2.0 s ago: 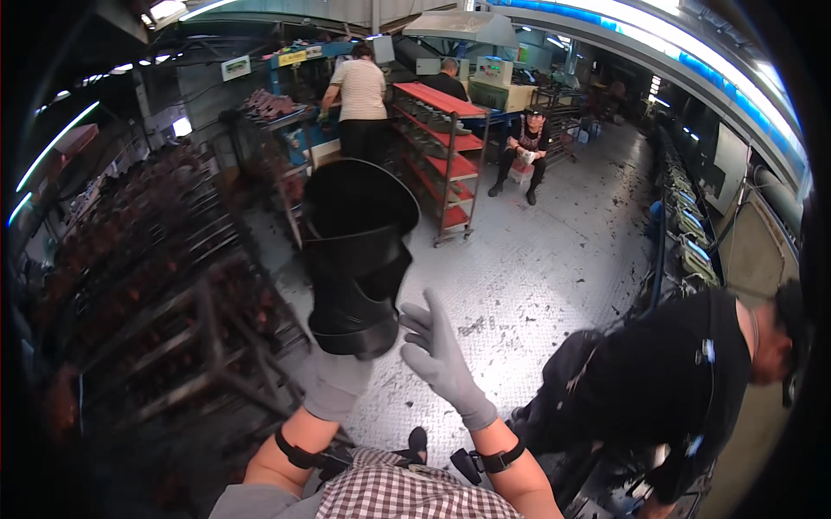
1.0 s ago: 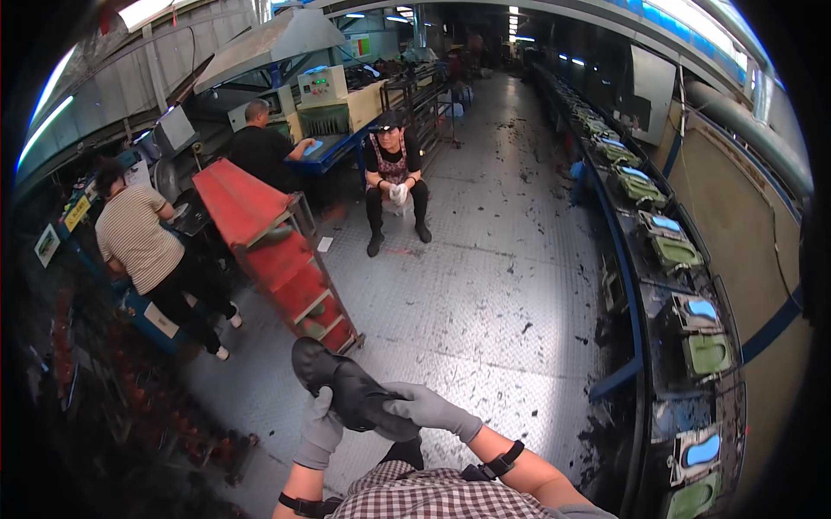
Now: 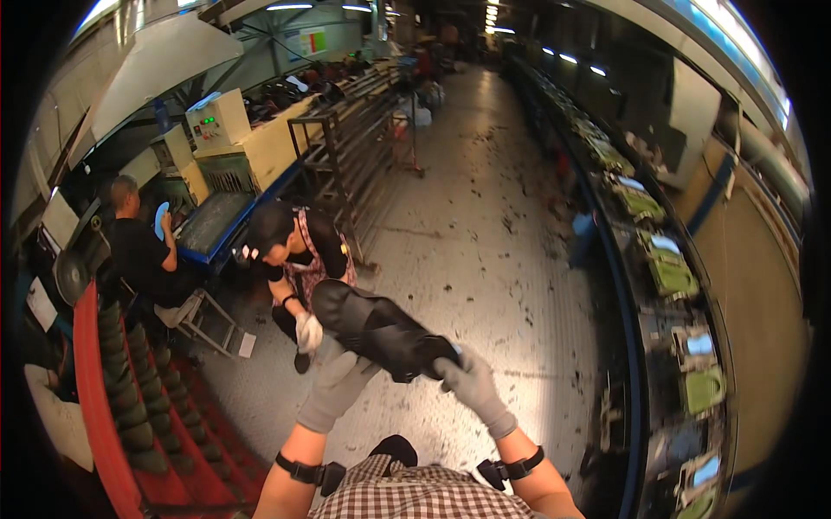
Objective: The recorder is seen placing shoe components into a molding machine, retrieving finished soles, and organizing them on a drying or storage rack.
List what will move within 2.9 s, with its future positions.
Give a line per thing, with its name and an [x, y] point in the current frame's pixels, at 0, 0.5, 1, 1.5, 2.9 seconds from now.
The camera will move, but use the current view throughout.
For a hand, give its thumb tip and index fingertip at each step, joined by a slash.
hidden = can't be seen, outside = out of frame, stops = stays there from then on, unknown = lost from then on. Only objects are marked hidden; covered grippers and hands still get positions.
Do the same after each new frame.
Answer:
black sandal with blue sole: [384, 332] [357, 206] [325, 149] [301, 127] [318, 92]
black sandal: [330, 95] [330, 95] [330, 95] [313, 99] hidden
left hand: [350, 360]/[350, 318] [334, 213]/[335, 210] [305, 154]/[303, 152] [299, 131]/[290, 126] [336, 129]/[326, 118]
right hand: [435, 362]/[433, 349] [399, 206]/[393, 204] [362, 106]/[362, 100] [322, 101]/[320, 102] [328, 86]/[326, 88]

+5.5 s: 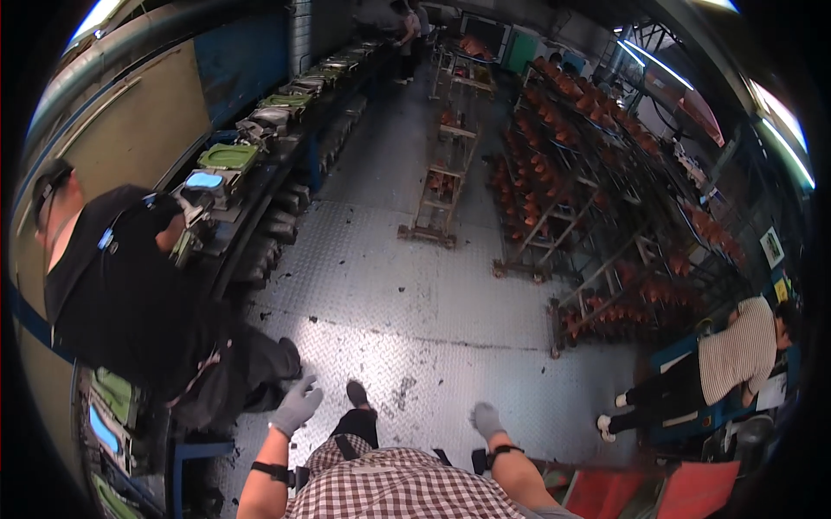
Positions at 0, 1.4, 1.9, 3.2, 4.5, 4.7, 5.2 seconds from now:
left hand: [324, 392]/[318, 382] [320, 135]/[314, 142] [324, 120]/[318, 126] [339, 123]/[339, 124] [409, 76]/[413, 78] [410, 74]/[412, 77] [392, 89]/[394, 91]
right hand: [479, 408]/[474, 412] [381, 100]/[377, 102] [390, 69]/[386, 73] [408, 44]/[408, 47] [453, 41]/[456, 45] stops

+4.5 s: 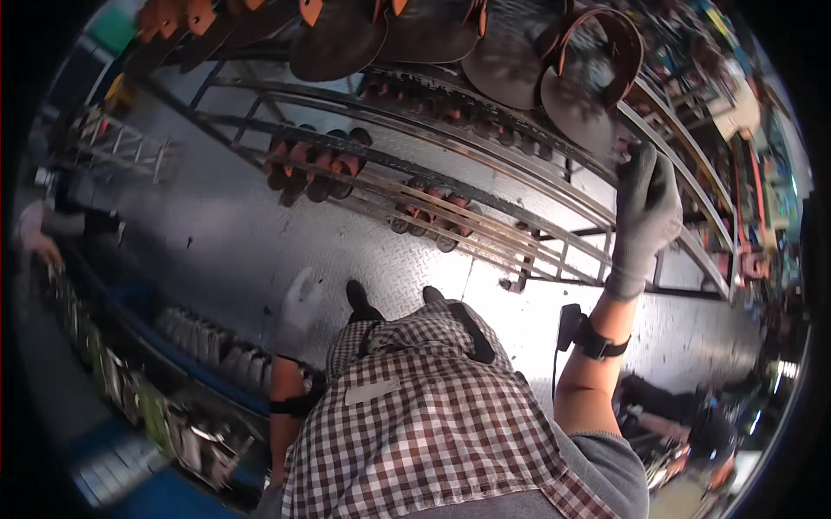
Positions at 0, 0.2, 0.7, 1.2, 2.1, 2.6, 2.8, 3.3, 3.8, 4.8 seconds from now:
gray work glove: hidden hidden hidden hidden hidden hidden hidden [626, 387] [577, 357] [585, 320]
left hand: [319, 290]/[312, 273] [274, 277]/[272, 265] [267, 312]/[268, 303] [261, 310]/[266, 299] [232, 167]/[275, 152] [465, 300]/[555, 260] [535, 322]/[593, 268] [460, 441]/[528, 428] [456, 457]/[532, 442] [538, 484]/[593, 468]
right hand: [645, 152]/[636, 148] [646, 154]/[639, 159] [657, 158]/[645, 160] [660, 170]/[656, 163] [630, 156]/[638, 158] [539, 282]/[526, 200] [583, 262]/[558, 210] [645, 427]/[680, 382] [620, 380]/[633, 340] [642, 359]/[654, 302]

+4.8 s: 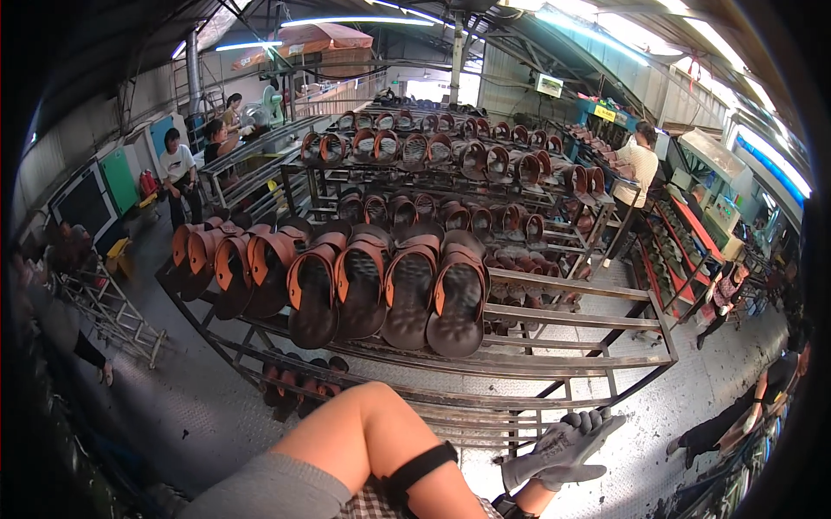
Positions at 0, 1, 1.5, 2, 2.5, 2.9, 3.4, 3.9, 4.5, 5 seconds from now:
gray work glove: [556, 452] [558, 372] [557, 375] [558, 375] [557, 373] [555, 374] [557, 368] [423, 403] [285, 427] [331, 415]
left hand: outside/[546, 513] outside outside outside [388, 469]/[405, 463] [249, 270]/[246, 257] [263, 300]/[254, 285] [374, 464]/[399, 464] [277, 408]/[280, 404] [321, 414]/[318, 415]
right hand: [615, 451]/[609, 411] [590, 320]/[577, 328] [589, 318]/[577, 329] [580, 318]/[578, 326] [574, 317]/[569, 328] [562, 317]/[563, 328] [598, 319]/[585, 322] [470, 341]/[446, 344] [327, 421]/[335, 414] [344, 419]/[343, 417]

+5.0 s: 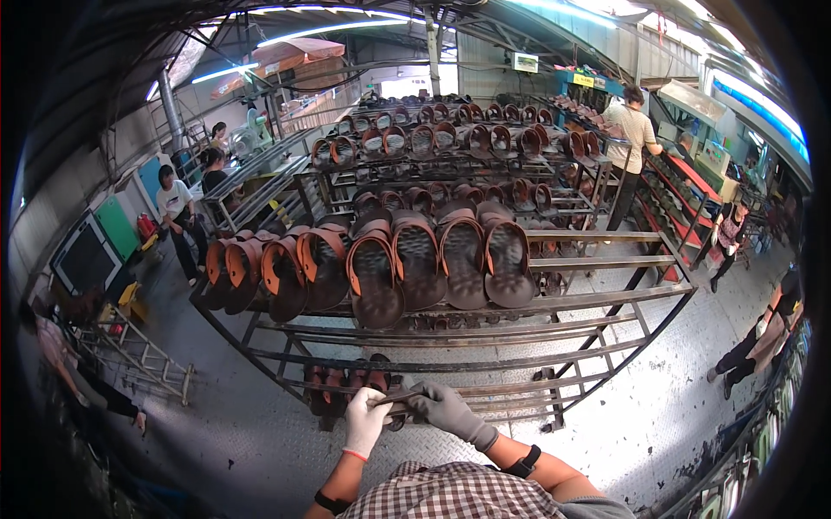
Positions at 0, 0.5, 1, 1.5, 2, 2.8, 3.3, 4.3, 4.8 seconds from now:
pair of brown-strapped sandals: [396, 262] [396, 262] [396, 262] [396, 262] [396, 262] [396, 261] [396, 265] [388, 265] [409, 291]
gray work glove: [397, 398] [402, 393] [356, 385] hidden hidden hidden hidden hidden hidden
left hand: [387, 400]/[384, 402] [394, 398]/[398, 394] [350, 383]/[352, 363] [241, 404]/[246, 379] [236, 364]/[247, 348] [408, 259]/[383, 249] [400, 251]/[390, 248] [391, 252]/[379, 236] [414, 292]/[404, 281]
right hand: [412, 398]/[409, 398] [405, 410]/[406, 405] [365, 422]/[365, 415] [286, 464]/[278, 454] [302, 449]/[299, 439] [463, 258]/[492, 245] [474, 256]/[483, 248] [587, 288]/[590, 300] [624, 318]/[629, 324]

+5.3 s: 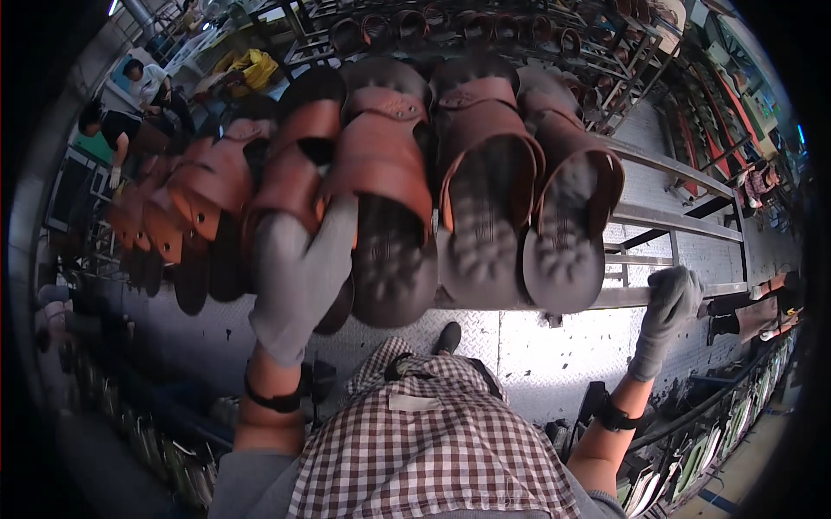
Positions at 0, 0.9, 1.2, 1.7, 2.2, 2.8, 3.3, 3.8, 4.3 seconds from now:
pair of brown-strapped sandals: [348, 195] [379, 175] [399, 175] [409, 173] [429, 174] [457, 165] [398, 239] [200, 377] [221, 443]
pair of brown-strapped sandals: [522, 182] [515, 194] [559, 180] [574, 198] [586, 197] [591, 192] [717, 183] [153, 341] [213, 337]
left hand: [347, 199]/[338, 173] [355, 186]/[343, 151] [378, 191]/[357, 161] [388, 197]/[377, 207] [405, 209]/[393, 213] [407, 206]/[390, 210] [244, 284]/[182, 253] [190, 431]/[183, 416] [204, 451]/[205, 448]
right hand: [666, 275]/[660, 284] [549, 243]/[577, 225] [556, 179]/[582, 154] [579, 222]/[598, 233] [588, 218]/[608, 222] [603, 202]/[624, 201] [685, 96]/[700, 99] [168, 375]/[142, 378] [201, 332]/[202, 326]

